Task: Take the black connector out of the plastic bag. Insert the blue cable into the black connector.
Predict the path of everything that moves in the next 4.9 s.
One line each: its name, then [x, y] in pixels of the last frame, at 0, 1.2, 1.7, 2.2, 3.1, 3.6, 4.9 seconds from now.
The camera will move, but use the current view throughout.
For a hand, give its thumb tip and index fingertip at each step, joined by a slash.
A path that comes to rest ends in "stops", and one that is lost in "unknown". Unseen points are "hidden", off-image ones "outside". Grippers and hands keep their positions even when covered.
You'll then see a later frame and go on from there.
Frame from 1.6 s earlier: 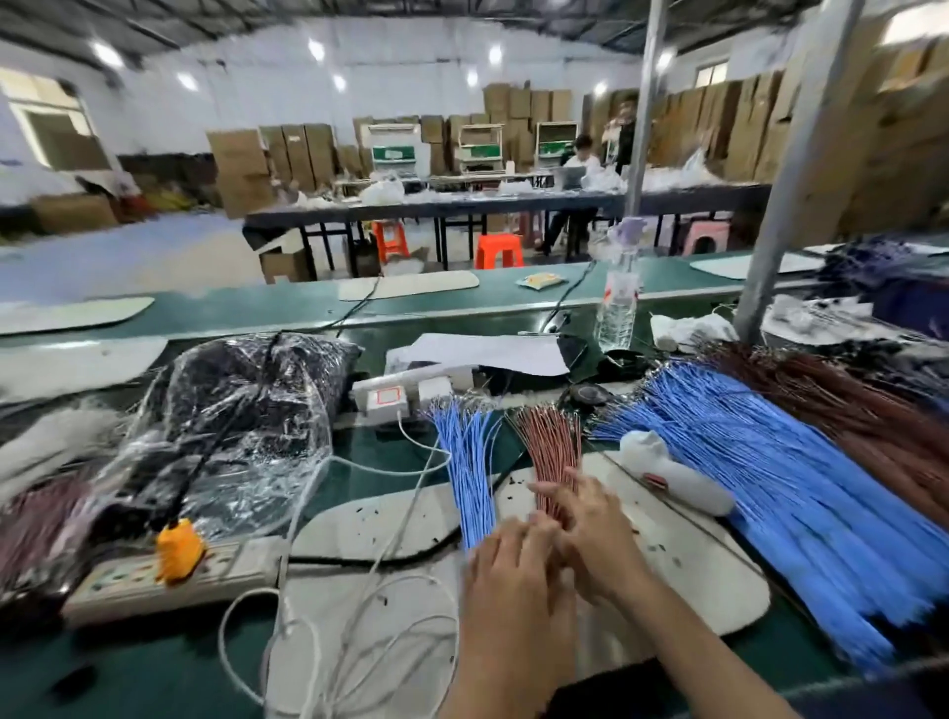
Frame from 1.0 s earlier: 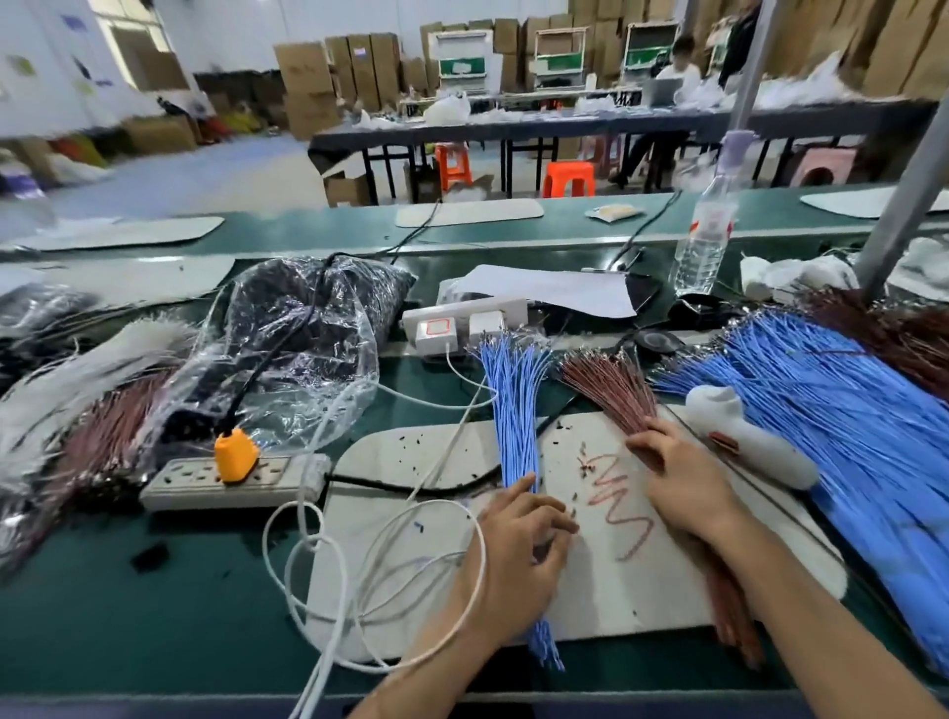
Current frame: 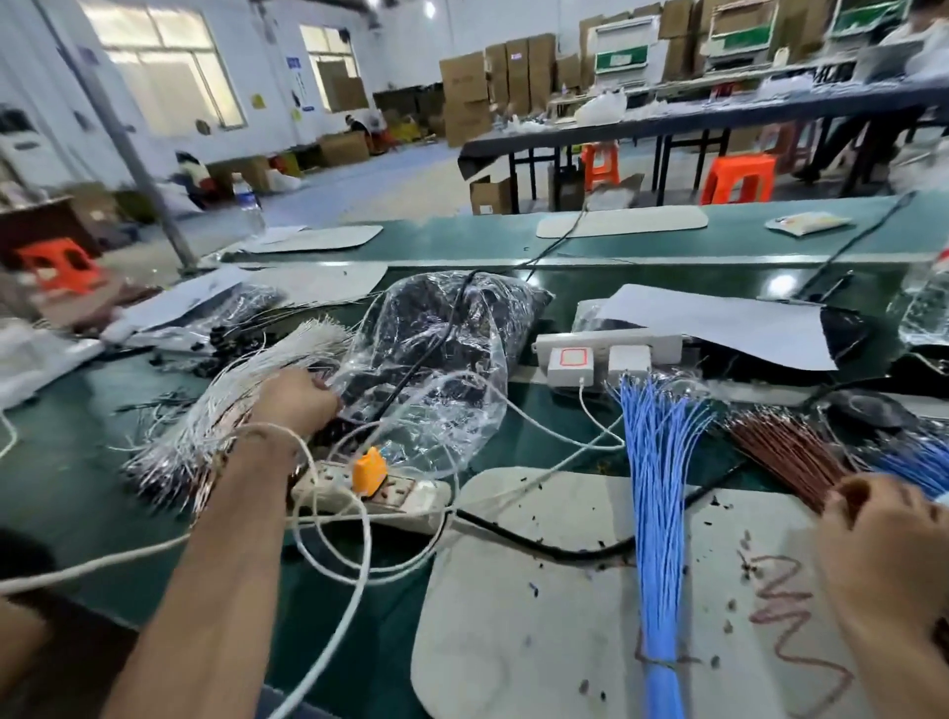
small black connector: hidden [753, 486] [656, 377] [706, 477] [714, 501] [713, 502] hidden
single brown cable: hidden [835, 508] [731, 425] [881, 500] [916, 462] [913, 481] [759, 466]
left hand: [320, 401]/[320, 407] [742, 484]/[763, 492] [646, 361]/[668, 361] [714, 498]/[708, 472] [727, 512]/[724, 489] [728, 515]/[728, 494] [572, 411]/[577, 392]
right hand: [840, 501]/[847, 502] [799, 483]/[795, 474] [773, 489]/[773, 475] [926, 465]/[888, 461] [835, 462]/[782, 467] [785, 476]/[760, 467] [826, 471]/[838, 468]

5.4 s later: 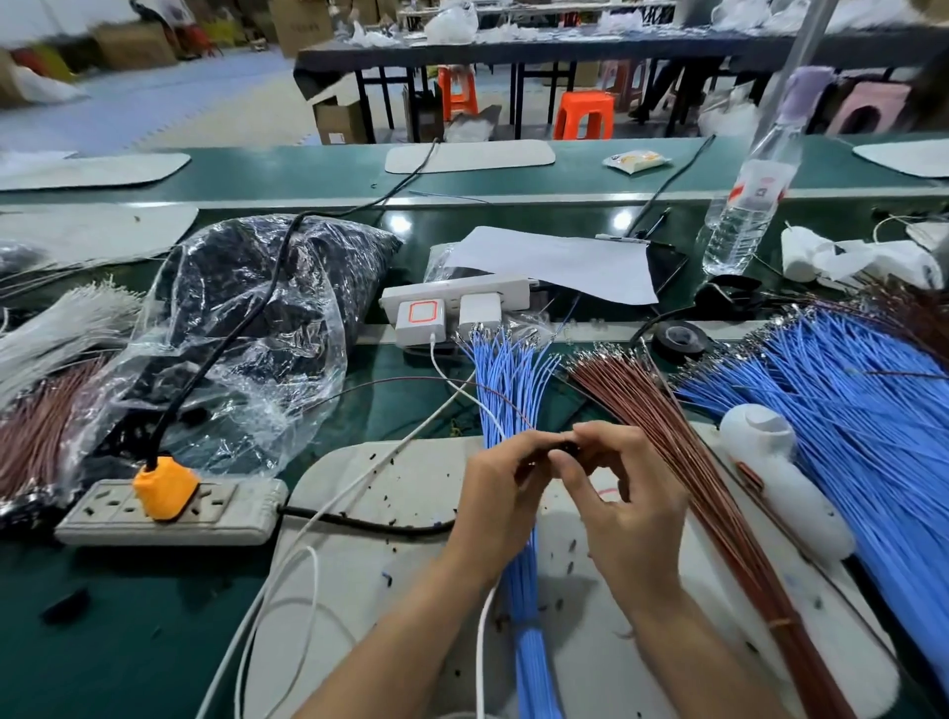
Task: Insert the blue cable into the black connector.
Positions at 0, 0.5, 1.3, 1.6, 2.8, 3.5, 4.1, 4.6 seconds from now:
small bundle of blue cables: [522, 551] [522, 551] [522, 551] [522, 551] [522, 551] [551, 530] [546, 533] [529, 526]
small black connector: [565, 448] [561, 448] [563, 445] [561, 447] [471, 402] [535, 443] [544, 457] [514, 429]
single brown cable: [415, 378] [415, 381] [418, 392] [421, 391] [388, 383] stops
single blue cable: hidden hidden hidden hidden hidden [552, 417] [572, 327] [706, 338]
left hand: [559, 459]/[574, 434] [552, 452]/[554, 441] [545, 452]/[554, 438] [545, 453]/[556, 438] [487, 405]/[491, 379] [533, 447]/[545, 427] [545, 455]/[554, 447] [527, 440]/[537, 428]
right hand: [557, 449]/[577, 427] [550, 450]/[559, 435] [560, 451]/[557, 425] [559, 452]/[562, 434] [526, 479]/[545, 499] [546, 418]/[545, 433] [612, 282]/[598, 298] [672, 340]/[631, 354]

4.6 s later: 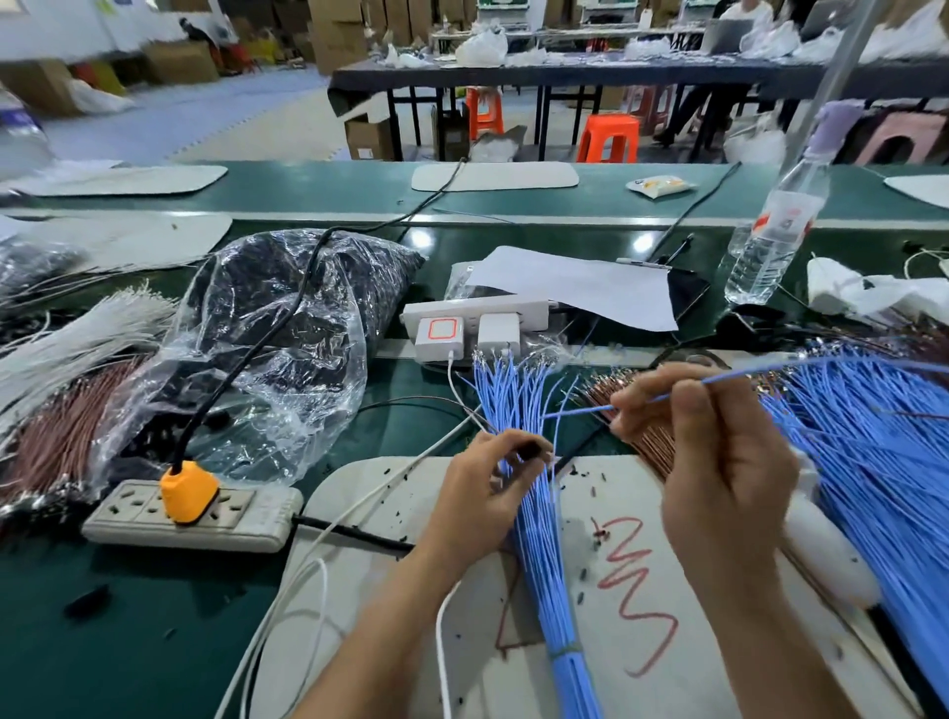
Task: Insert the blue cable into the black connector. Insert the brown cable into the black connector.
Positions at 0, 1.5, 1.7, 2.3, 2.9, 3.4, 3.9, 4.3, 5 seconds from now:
small black connector: [528, 451] [550, 468] [551, 472] [551, 466] [479, 403] [525, 435] [543, 451] [555, 464] [553, 465]
single brown cable: [408, 399] [404, 413] [405, 413] [403, 422] [381, 429] [397, 433] [406, 427] stops
single blue cable: [727, 375] [611, 529] [636, 517] [686, 441] [523, 511] [566, 570] [565, 591] hidden hidden
left hand: [540, 463]/[551, 451] [550, 467]/[561, 436] [553, 472]/[563, 433] [554, 476]/[558, 451] [482, 420]/[485, 406] [534, 447]/[536, 423] [553, 466]/[549, 442] [566, 473]/[566, 448] [570, 485]/[553, 464]
right hand: [693, 375]/[651, 387] [599, 450]/[591, 453] [619, 431]/[599, 448] [569, 446]/[544, 436] [529, 547]/[522, 523] [517, 494]/[509, 524] [540, 474]/[544, 460] [544, 481]/[550, 469] [548, 477]/[545, 458]

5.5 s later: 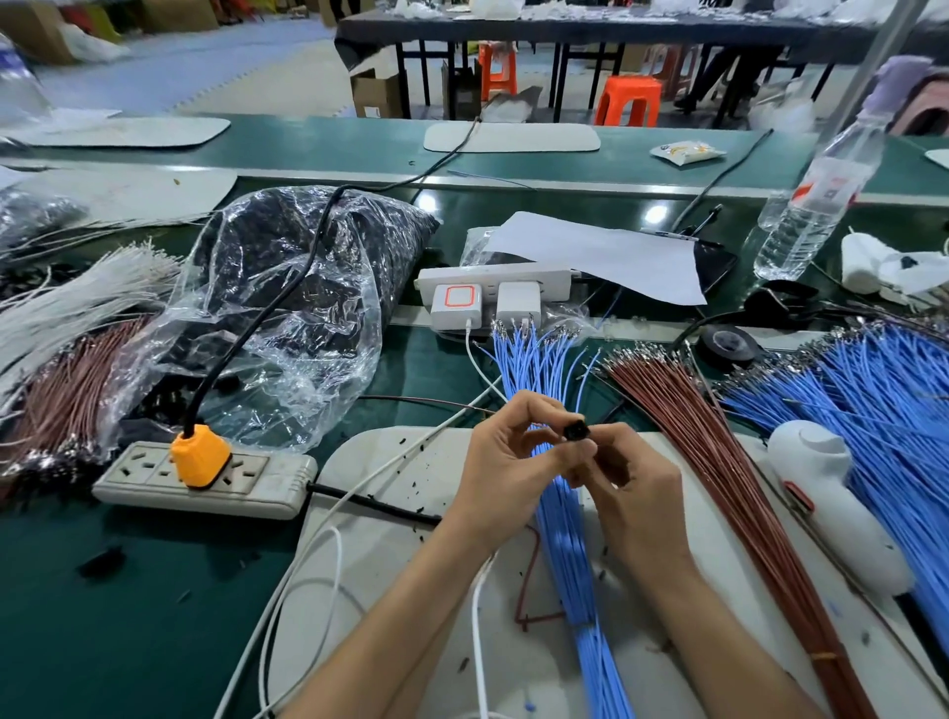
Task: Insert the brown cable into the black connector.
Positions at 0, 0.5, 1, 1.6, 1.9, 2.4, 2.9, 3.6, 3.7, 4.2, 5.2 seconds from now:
small black connector: [575, 431] [573, 431] [580, 439] [583, 442] [585, 442] [594, 447] [586, 436] [598, 442] [589, 433] [554, 408] [577, 438]
single brown cable: [426, 400] [424, 402] [425, 400] [427, 402] [426, 405] [427, 405] [424, 409] [434, 419] [430, 419] [413, 415] [422, 418]
left hand: [588, 452]/[572, 430] [586, 452]/[569, 431] [594, 456]/[579, 434] [603, 456]/[586, 435] [606, 458]/[593, 435] [609, 458]/[602, 431] [598, 453]/[591, 425] [605, 457]/[609, 428] [593, 445]/[601, 420] [558, 424]/[556, 412] [583, 451]/[581, 434]
right hand: [568, 443]/[572, 444] [564, 446]/[566, 437] [571, 448]/[577, 440] [579, 450]/[571, 432] [570, 453]/[571, 442] [567, 452]/[569, 434] [566, 453]/[565, 438] [571, 459]/[571, 441] [565, 459]/[563, 434] [601, 320]/[603, 313] [602, 426]/[611, 417]

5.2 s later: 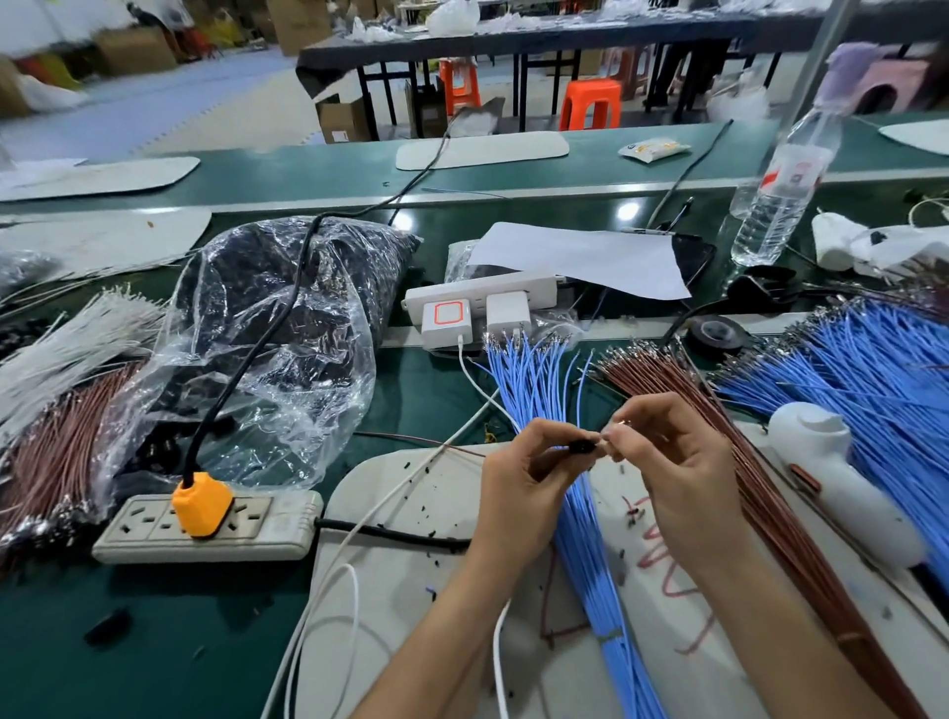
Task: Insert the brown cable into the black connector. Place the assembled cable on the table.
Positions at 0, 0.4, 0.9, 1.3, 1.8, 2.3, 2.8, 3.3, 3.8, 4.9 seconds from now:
single brown cable: [424, 440] [424, 440] [427, 442] [430, 453] [429, 445] [430, 434] [432, 447] [433, 446] [439, 427] [431, 464]
single blue cable: [608, 581] [608, 579] [610, 575] [614, 568] [606, 560] [611, 566] [623, 574] [628, 571] [628, 561] [631, 587]
tiny metal insert: [602, 442] [598, 430] [597, 437] [603, 440] [611, 433] [601, 433] [601, 442] [597, 444] [630, 428] [608, 443]
left hand: [589, 457]/[585, 440] [587, 453]/[582, 433] [593, 458]/[587, 436] [593, 460]/[591, 437] [591, 451]/[591, 425] [581, 444]/[583, 425] [586, 453]/[587, 432] [584, 456]/[580, 436] [573, 443]/[581, 422] [600, 454]/[596, 430]
right hand: [605, 430]/[613, 421] [602, 433]/[601, 413] [595, 442]/[595, 429] [599, 446]/[605, 438] [625, 434]/[627, 419] [617, 438]/[615, 422] [599, 451]/[603, 439] [599, 454]/[602, 444] [645, 417]/[641, 407] [610, 448]/[609, 445]

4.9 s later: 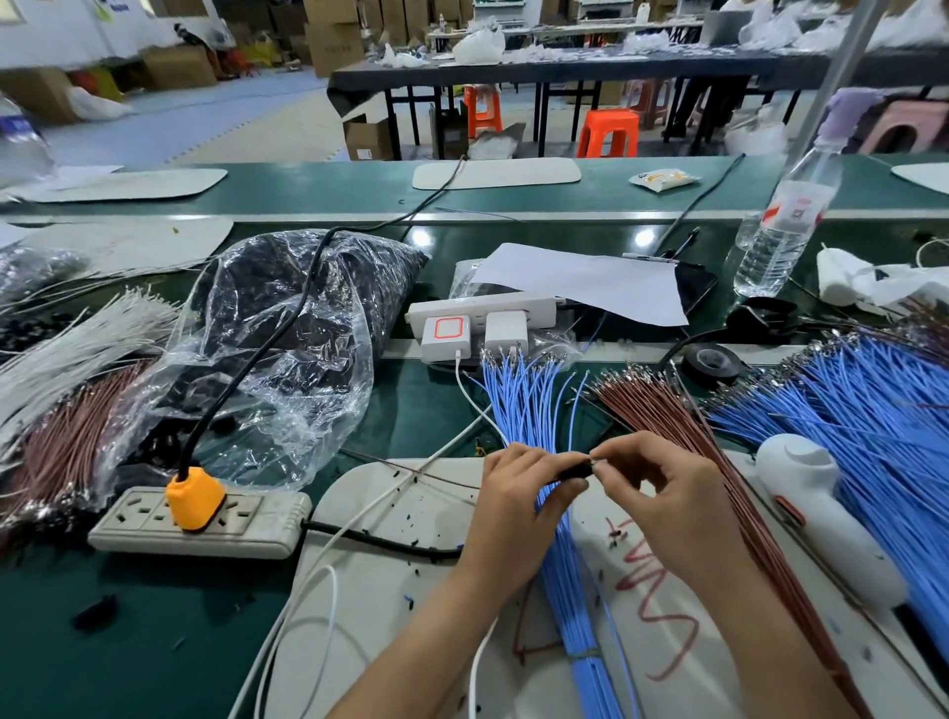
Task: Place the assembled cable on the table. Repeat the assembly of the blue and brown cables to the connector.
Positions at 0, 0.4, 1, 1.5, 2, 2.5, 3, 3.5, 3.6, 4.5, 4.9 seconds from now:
small black connector: [575, 470] [584, 483] [591, 484] [572, 460] [574, 465] [575, 474] [578, 480] [581, 487] [584, 487] [566, 456] [575, 465]
single blue cable: [607, 608] [602, 631] [597, 644] [609, 616] [622, 595] [647, 597] [646, 619] [622, 626] [618, 628] [612, 595] [612, 591]
tiny metal insert: [592, 463] [593, 481] [598, 479] [629, 443] [589, 457] [592, 469] hidden hidden hidden [594, 452] [586, 458]
left hand: [584, 473]/[581, 449] [582, 484]/[584, 484] [581, 486]/[588, 496] [574, 470]/[577, 454] [572, 471]/[579, 454] [577, 482]/[579, 460] [579, 492]/[577, 473] [579, 495]/[579, 489] [582, 497]/[581, 492] [560, 465]/[572, 452] [571, 471]/[577, 459]
right hand: [594, 467]/[592, 464] [599, 476]/[595, 481] [605, 476]/[597, 487] [642, 440]/[634, 434] [597, 460]/[587, 453] [595, 477]/[590, 469] [595, 474]/[588, 474] [601, 484]/[595, 490] [600, 487]/[595, 491] [615, 450]/[604, 443] [589, 464]/[586, 457]

